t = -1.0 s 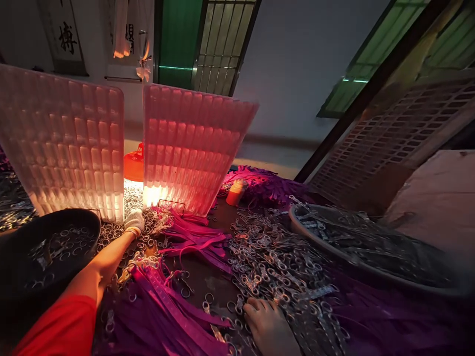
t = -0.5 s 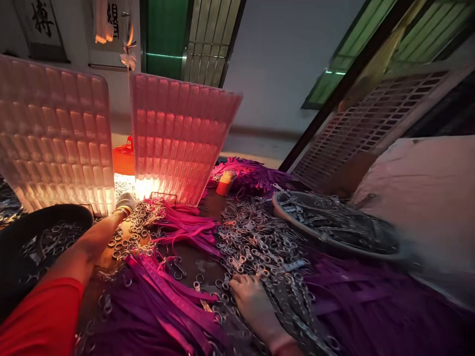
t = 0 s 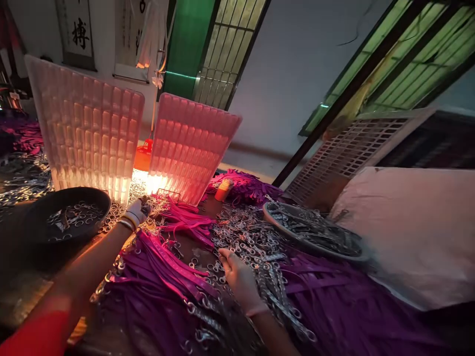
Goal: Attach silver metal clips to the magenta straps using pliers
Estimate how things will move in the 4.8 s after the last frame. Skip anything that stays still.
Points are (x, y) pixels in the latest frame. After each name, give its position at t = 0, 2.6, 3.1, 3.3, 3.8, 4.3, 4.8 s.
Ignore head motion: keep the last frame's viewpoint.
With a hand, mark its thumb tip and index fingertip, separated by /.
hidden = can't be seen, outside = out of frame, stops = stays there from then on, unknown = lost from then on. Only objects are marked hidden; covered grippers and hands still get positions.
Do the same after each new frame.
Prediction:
handful of silver rings: hidden hidden (197, 250) (197, 250) (194, 240) (199, 242) (206, 245)
short silver patterned strip: hidden hidden hidden hidden (217, 239) (208, 243) (219, 249)
right hand: (221, 257)/(216, 253) (203, 234)/(198, 231) (213, 242)/(219, 251) (209, 241)/(215, 251) (218, 235)/(217, 245) (211, 243)/(210, 248) (219, 253)/(212, 251)

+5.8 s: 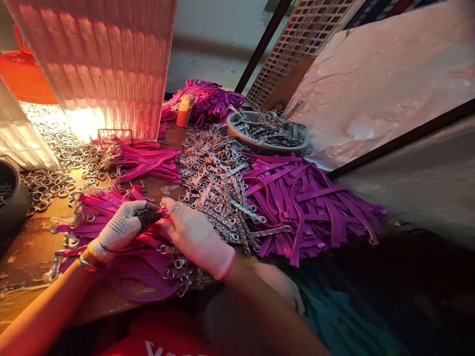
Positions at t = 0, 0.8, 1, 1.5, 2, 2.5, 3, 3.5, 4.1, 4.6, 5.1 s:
handful of silver rings: (145, 220) (144, 212) (144, 211) (143, 210) (145, 219) (149, 218) (150, 210) (152, 196) (155, 180) (147, 215) (145, 221)
short silver patterned strip: (163, 215) (174, 211) (189, 215) hidden hidden hidden hidden hidden hidden hidden hidden
magenta strap: (157, 215) (163, 209) (147, 202) (163, 219) hidden hidden hidden hidden hidden hidden hidden
short silver patterned strip: hidden hidden hidden hidden (205, 193) (163, 200) (162, 205) (192, 193) (177, 193) (163, 210) (160, 213)
magenta strap: hidden hidden hidden hidden hidden hidden hidden hidden (164, 176) (154, 214) (154, 218)
left hand: (162, 218)/(163, 220) (155, 214)/(153, 212) (105, 191)/(106, 193) (158, 197)/(159, 204) (155, 205)/(165, 205) (158, 210)/(159, 214) (157, 205)/(154, 212) unknown
right hand: (164, 219)/(163, 207) (173, 210)/(177, 208) (179, 216)/(185, 214) (197, 199)/(203, 195) (214, 182)/(208, 180) (163, 201)/(160, 191) (164, 204)/(167, 209) (191, 191)/(188, 200) (182, 195)/(174, 188) (167, 210)/(162, 207) (161, 217)/(161, 208)

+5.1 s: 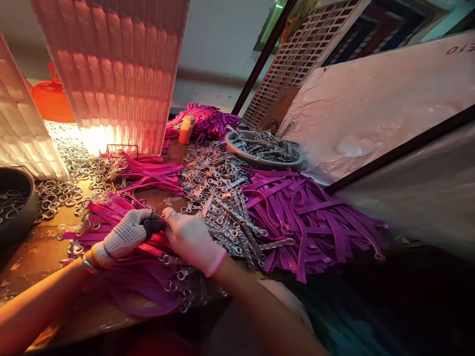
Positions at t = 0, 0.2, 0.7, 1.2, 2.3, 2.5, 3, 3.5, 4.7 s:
handful of silver rings: (151, 227) (153, 226) (150, 216) (142, 217) (149, 221) (145, 223) (143, 223) (153, 208) hidden
short silver patterned strip: hidden hidden hidden (242, 195) (162, 207) (167, 201) (164, 206) (166, 206) (186, 197)
left hand: (162, 223)/(158, 231) (164, 223)/(162, 228) (158, 206)/(166, 198) (152, 208)/(160, 205) (158, 208)/(160, 207) (157, 207)/(161, 211) (154, 206)/(155, 209) (162, 205)/(162, 208) unknown
right hand: (166, 225)/(166, 217) (164, 226)/(168, 222) (217, 199)/(217, 198) (237, 192)/(231, 188) (163, 208)/(150, 200) (163, 202)/(160, 193) (164, 206)/(161, 191) (169, 207)/(171, 209) (187, 193)/(180, 194)

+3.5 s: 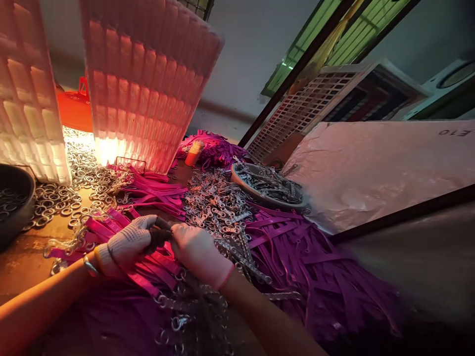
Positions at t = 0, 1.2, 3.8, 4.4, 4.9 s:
handful of silver rings: (157, 235) hidden (157, 239) (162, 250) (160, 240)
short silver patterned strip: (171, 233) (193, 227) hidden hidden hidden
short silver patterned strip: hidden hidden (166, 233) (180, 239) (172, 235)
right hand: (173, 234)/(175, 236) (195, 223)/(187, 222) (171, 235)/(162, 226) (177, 227)/(180, 220) (176, 235)/(171, 233)

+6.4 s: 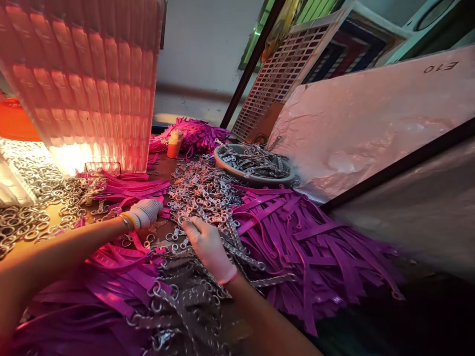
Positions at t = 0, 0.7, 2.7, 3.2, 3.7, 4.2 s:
handful of silver rings: (134, 245) (107, 258) (86, 256) (121, 274) (112, 269) (119, 251)
short silver patterned strip: (183, 228) (134, 249) hidden hidden hidden hidden
magenta strap: (122, 251) (112, 273) hidden hidden hidden hidden
short silver patterned strip: hidden hidden hidden (164, 249) (132, 252) (136, 240)
left hand: (158, 216)/(159, 214) (121, 244)/(115, 256) (97, 247)/(112, 231) (134, 257)/(149, 241) (122, 250)/(133, 230) (126, 250)/(134, 243)
right hand: (184, 219)/(189, 235) (135, 253)/(130, 247) (206, 229)/(204, 225) (175, 235)/(169, 226) (132, 249)/(133, 242) (136, 240)/(140, 240)

